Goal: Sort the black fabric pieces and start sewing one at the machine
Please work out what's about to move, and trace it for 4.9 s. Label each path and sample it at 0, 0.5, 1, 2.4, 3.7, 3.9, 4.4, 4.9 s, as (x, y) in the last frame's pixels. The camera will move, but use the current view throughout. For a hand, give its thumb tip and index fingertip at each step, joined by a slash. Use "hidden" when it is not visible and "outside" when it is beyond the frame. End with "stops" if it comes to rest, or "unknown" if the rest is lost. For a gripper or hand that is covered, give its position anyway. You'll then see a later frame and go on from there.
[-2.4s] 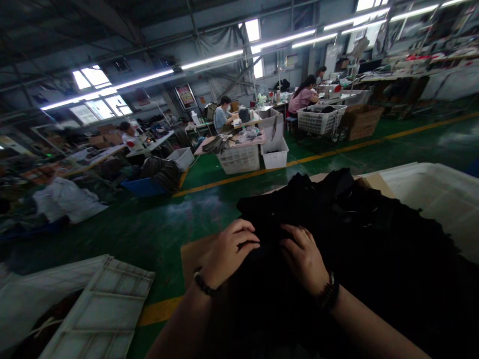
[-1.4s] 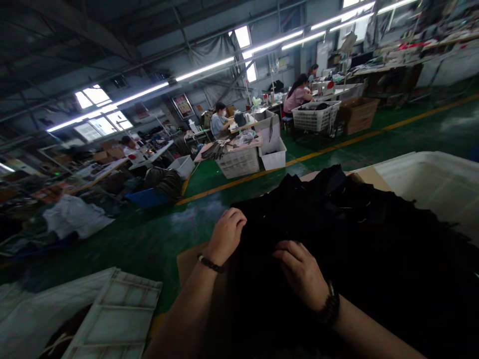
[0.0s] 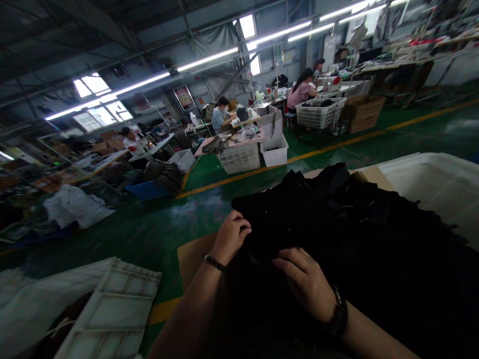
stack of black fabric pieces: (266, 287) (267, 283) (268, 289) (265, 298) (266, 309) (265, 307) stops
left hand: (248, 229)/(250, 228) (250, 222)/(254, 225) (269, 256)/(269, 258) (257, 257)/(262, 257) (264, 256)/(268, 266) (264, 246)/(265, 240) (271, 252)/(271, 252) (270, 237)/(272, 237)
right hand: (285, 266)/(273, 264) (285, 257)/(273, 255) (288, 260)/(277, 261) (287, 276)/(276, 273) (295, 274)/(278, 271) (290, 276)/(275, 275) (286, 281)/(270, 274) (287, 281)/(272, 274)

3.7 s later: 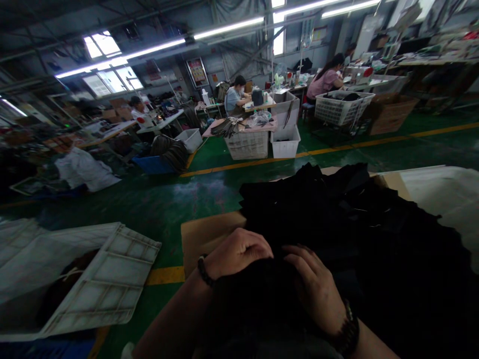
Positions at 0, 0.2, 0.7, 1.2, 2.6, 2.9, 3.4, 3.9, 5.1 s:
left hand: (272, 247)/(274, 257) (269, 236)/(270, 231) (275, 242)/(275, 242) (276, 228)/(278, 228) (296, 241)/(305, 236) (295, 238)/(302, 236) (291, 232)/(301, 236) (294, 235)/(305, 242) (272, 237)/(274, 233)
right hand: (301, 269)/(283, 263) (295, 270)/(279, 266) (292, 274)/(275, 265) (293, 274)/(277, 265) (292, 276)/(276, 267) (289, 275)/(275, 267) (289, 278)/(275, 268) (289, 278)/(276, 271) (294, 275)/(278, 267)

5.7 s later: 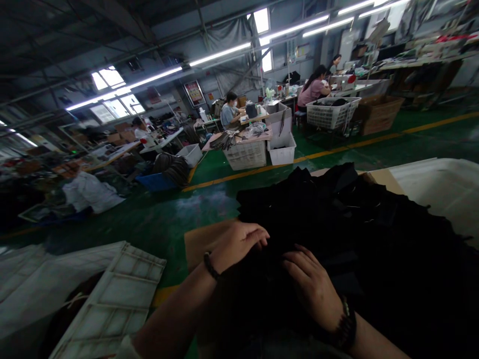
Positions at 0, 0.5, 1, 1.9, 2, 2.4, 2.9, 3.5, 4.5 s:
stack of black fabric pieces: (269, 287) (268, 295) (271, 291) (270, 282) (270, 281) (271, 270) (271, 275) (271, 278) (272, 297)
left hand: (266, 234)/(270, 242) (281, 235)/(294, 230) (290, 243)/(286, 241) (265, 215)/(271, 212) (264, 210)/(270, 205) (267, 223)/(271, 226) (258, 209)/(261, 205) (270, 230)/(276, 234) (271, 240)/(273, 237)
right hand: (292, 269)/(278, 268) (291, 274)/(274, 262) (292, 269)/(277, 263) (299, 267)/(278, 249) (298, 263)/(278, 248) (295, 249)/(282, 246) (300, 259)/(280, 244) (294, 264)/(278, 261) (292, 280)/(277, 274)

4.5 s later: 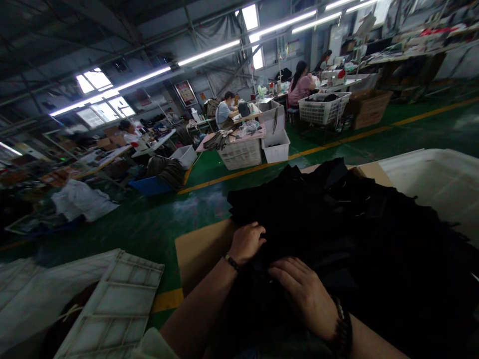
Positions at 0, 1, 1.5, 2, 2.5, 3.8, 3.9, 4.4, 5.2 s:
left hand: (264, 240)/(265, 236) (271, 234)/(278, 226) (288, 246)/(291, 250) (282, 249)/(281, 247) (262, 251)/(263, 245) (263, 268)/(269, 261) (260, 242)/(264, 242) (271, 252)/(269, 256) (271, 250)/(274, 249)
right hand: (281, 281)/(268, 276) (282, 286)/(268, 280) (281, 287)/(267, 280) (282, 287)/(268, 283) (282, 285)/(266, 277) (282, 277)/(267, 275) (282, 280)/(266, 277) (281, 287)/(268, 282) (282, 293)/(266, 285)

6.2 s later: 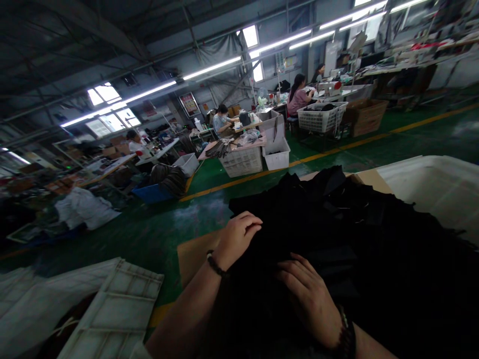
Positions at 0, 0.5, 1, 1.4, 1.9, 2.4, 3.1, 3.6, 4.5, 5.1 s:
left hand: (258, 227)/(264, 227) (263, 233)/(270, 236) (256, 226)/(264, 222) (261, 222)/(267, 217) (273, 251)/(273, 256) (265, 232)/(270, 231) (267, 234)/(268, 232) (274, 252)/(277, 250) (278, 260)/(290, 249) (269, 241)/(276, 238)
right hand: (290, 282)/(271, 277) (294, 278)/(276, 274) (287, 285)/(272, 284) (291, 287)/(271, 279) (293, 281)/(277, 279) (291, 284)/(272, 282) (293, 286)/(271, 279) (290, 288)/(270, 283) (288, 293)/(268, 289) (292, 288)/(271, 283)

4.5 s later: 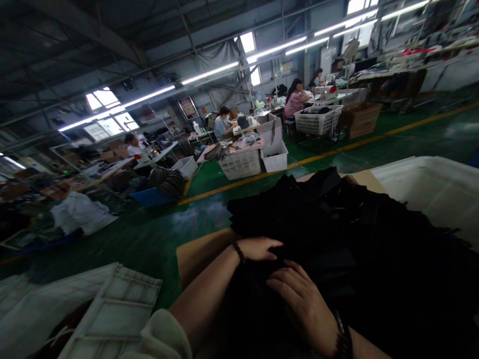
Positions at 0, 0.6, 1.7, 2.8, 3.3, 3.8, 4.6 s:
stack of black fabric pieces: (260, 309) (261, 304) (265, 303) (270, 300) (267, 292) (279, 252) (284, 252)
left hand: (277, 260)/(288, 249) (267, 241)/(274, 237) (263, 262)/(270, 266) (275, 299)/(279, 249) (274, 260)/(282, 256) (278, 233)/(276, 209) (282, 202)/(291, 193)
right hand: (285, 290)/(266, 287) (289, 286)/(269, 281) (288, 281)/(273, 278) (296, 269)/(277, 263) (295, 275)/(276, 263) (300, 226)/(295, 203) (301, 242)/(286, 237)

